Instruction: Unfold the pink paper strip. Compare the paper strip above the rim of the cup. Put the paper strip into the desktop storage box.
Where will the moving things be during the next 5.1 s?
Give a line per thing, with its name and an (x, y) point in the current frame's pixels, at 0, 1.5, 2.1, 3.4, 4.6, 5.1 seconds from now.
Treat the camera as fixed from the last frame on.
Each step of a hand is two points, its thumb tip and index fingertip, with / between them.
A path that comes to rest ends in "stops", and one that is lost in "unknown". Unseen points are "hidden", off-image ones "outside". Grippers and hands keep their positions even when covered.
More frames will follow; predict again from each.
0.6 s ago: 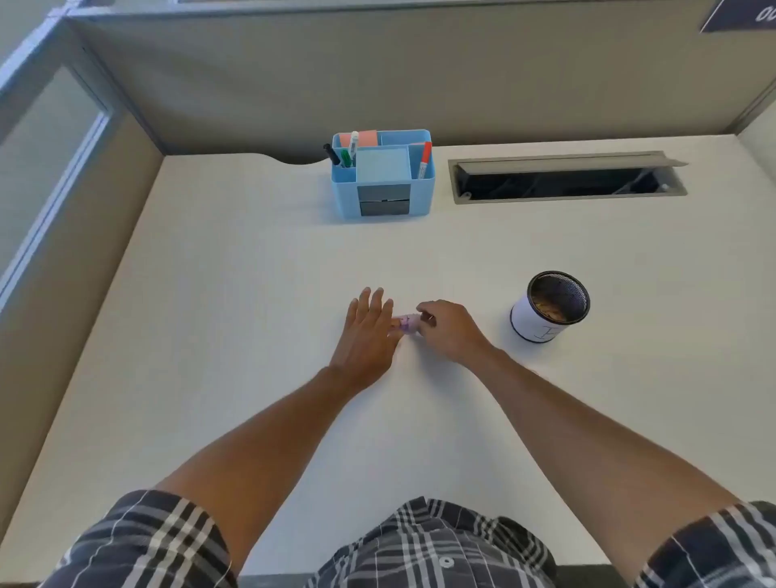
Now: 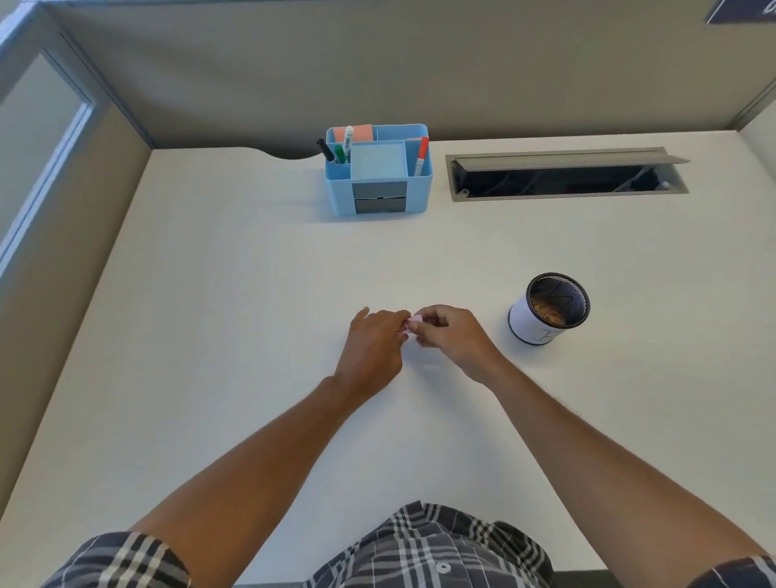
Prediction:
pink paper strip: (411, 324) (428, 325) (553, 289) (535, 287) (488, 293) (428, 296)
left hand: (398, 333)/(407, 326) (397, 341)/(407, 319) (523, 296)/(526, 262) (512, 300)/(518, 279) (471, 307)/(481, 288) (417, 307)/(424, 289)
right hand: (411, 323)/(411, 325) (442, 330)/(443, 326) (588, 290)/(590, 284) (568, 284)/(564, 276) (512, 296)/(508, 285) (444, 292)/(438, 287)

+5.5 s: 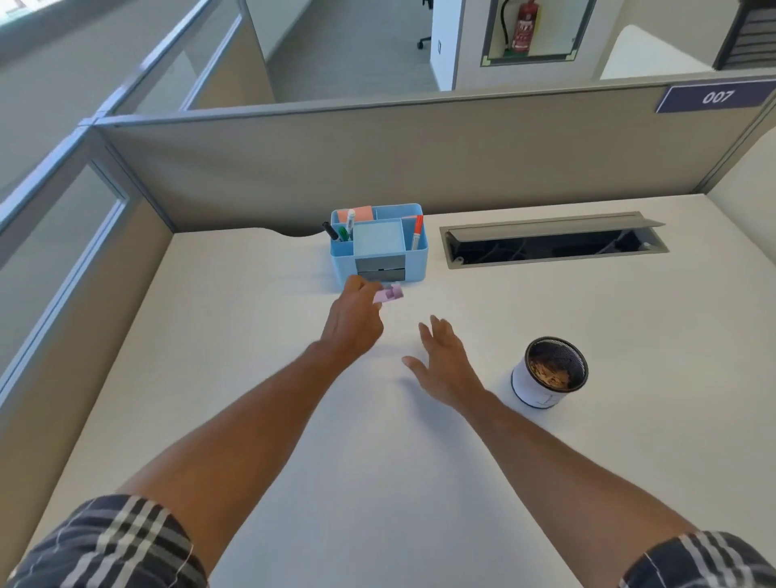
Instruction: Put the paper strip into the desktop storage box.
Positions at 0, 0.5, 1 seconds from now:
pink paper strip: (388, 295) (383, 236) (387, 245)
left hand: (377, 304)/(382, 285) (371, 241)/(375, 237) (371, 248)/(378, 237)
right hand: (406, 354)/(424, 324) (407, 365)/(418, 342) (407, 365)/(419, 342)

